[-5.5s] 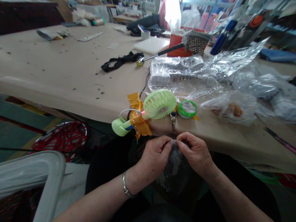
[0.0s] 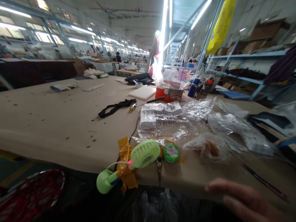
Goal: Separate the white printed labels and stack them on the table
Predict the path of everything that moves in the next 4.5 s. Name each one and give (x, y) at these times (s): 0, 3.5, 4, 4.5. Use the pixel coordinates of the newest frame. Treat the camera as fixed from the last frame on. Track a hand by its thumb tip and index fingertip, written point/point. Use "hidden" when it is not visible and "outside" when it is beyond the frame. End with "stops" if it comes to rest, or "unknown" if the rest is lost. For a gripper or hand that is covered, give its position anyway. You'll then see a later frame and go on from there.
bundle of white printed labels: hidden (158, 123) (170, 131) (210, 200)
right hand: (214, 183)/(201, 174) (158, 119)/(158, 121) (173, 128)/(173, 130) (218, 200)/(211, 191)

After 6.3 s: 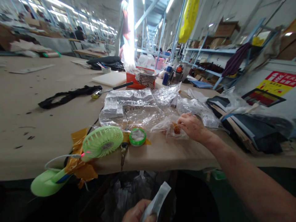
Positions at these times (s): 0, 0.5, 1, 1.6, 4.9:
bundle of white printed labels: hidden hidden (158, 201) (158, 175) (148, 147)
right hand: (179, 124)/(179, 126) (182, 126)/(182, 129) (168, 147)/(171, 148) (163, 171)/(162, 174) (163, 106)/(163, 103)

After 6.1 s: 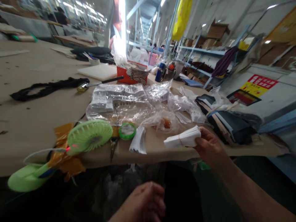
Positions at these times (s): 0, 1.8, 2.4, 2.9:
bundle of white printed labels: (183, 138) hidden hidden (158, 182)
right hand: (194, 137)/(193, 135) (169, 118)/(169, 120) stops

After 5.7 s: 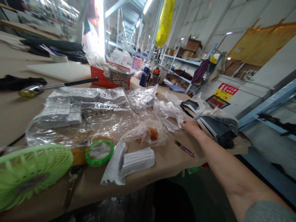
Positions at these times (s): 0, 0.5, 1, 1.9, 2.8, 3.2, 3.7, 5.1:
bundle of white printed labels: hidden (180, 122) (179, 162) outside outside outside outside hidden

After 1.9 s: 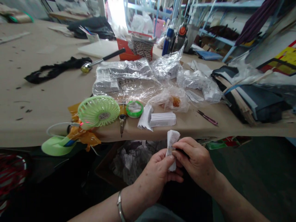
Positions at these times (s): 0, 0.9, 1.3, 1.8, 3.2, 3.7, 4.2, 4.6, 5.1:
bundle of white printed labels: (172, 150) (176, 156) (181, 157) (175, 168) hidden hidden (167, 160) (185, 140) (186, 116)
left hand: (177, 153)/(180, 158) (186, 166)/(186, 162) (178, 165)/(172, 150) (175, 171)/(174, 171) unknown
right hand: (177, 150)/(172, 149) (177, 161)/(171, 154) (182, 161)/(173, 155) (174, 171)/(169, 164) (179, 93)/(179, 96) (176, 94)/(177, 98) (173, 165)/(170, 155) (192, 138)/(188, 137) (189, 117)/(186, 116)

